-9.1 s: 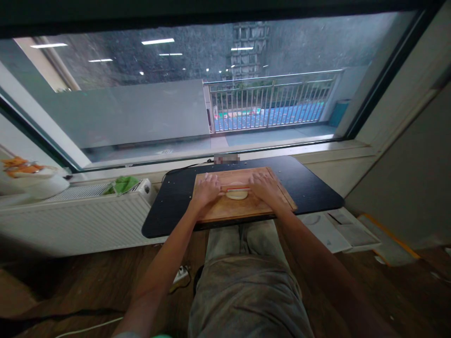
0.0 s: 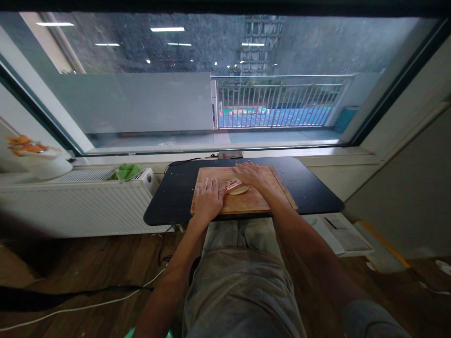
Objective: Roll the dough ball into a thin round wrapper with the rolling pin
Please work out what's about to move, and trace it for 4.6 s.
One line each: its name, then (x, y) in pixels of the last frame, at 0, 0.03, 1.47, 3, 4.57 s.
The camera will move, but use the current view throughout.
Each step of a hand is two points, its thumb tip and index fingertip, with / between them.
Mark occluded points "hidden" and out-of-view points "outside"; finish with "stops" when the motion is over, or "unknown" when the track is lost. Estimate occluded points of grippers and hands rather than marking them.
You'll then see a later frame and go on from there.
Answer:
left hand: (222, 188)/(216, 179) (222, 188)/(216, 179) (221, 183)/(215, 178) (218, 180)/(215, 176) (223, 183)/(222, 175)

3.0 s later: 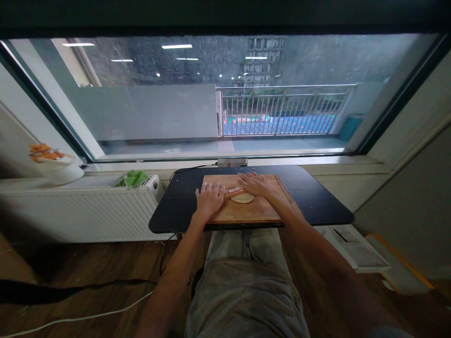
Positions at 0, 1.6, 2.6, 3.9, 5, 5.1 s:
wooden rolling pin with red and white label: (235, 192) (239, 194) (240, 191) (244, 194) (245, 202) (245, 203)
left hand: (222, 188)/(219, 184) (227, 192)/(227, 183) (233, 187)/(229, 186) (231, 190)/(227, 192) (229, 195)/(227, 196) (229, 196)/(227, 196)
right hand: (242, 185)/(236, 180) (252, 189)/(251, 188) (246, 185)/(245, 186) (257, 192)/(251, 189) (264, 194)/(264, 196) (264, 194)/(264, 196)

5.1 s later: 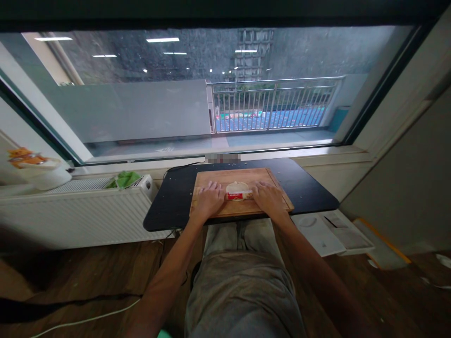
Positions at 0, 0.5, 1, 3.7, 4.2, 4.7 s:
left hand: (222, 191)/(221, 191) (221, 189)/(220, 186) (224, 189)/(222, 183) (235, 183)/(237, 184) (234, 184)/(234, 186) (235, 185)/(235, 188)
right hand: (255, 187)/(256, 189) (254, 186)/(255, 188) (253, 180)/(252, 180) (241, 183)/(238, 184) unknown

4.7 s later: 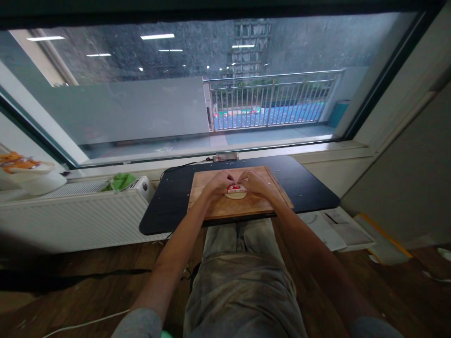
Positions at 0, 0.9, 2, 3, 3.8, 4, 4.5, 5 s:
left hand: (233, 185)/(233, 187) (233, 186)/(232, 189) (234, 184)/(230, 178) (233, 184)/(232, 179) (232, 184)/(236, 183) (233, 183)/(235, 184) (233, 183)/(231, 189) (231, 183)/(231, 187)

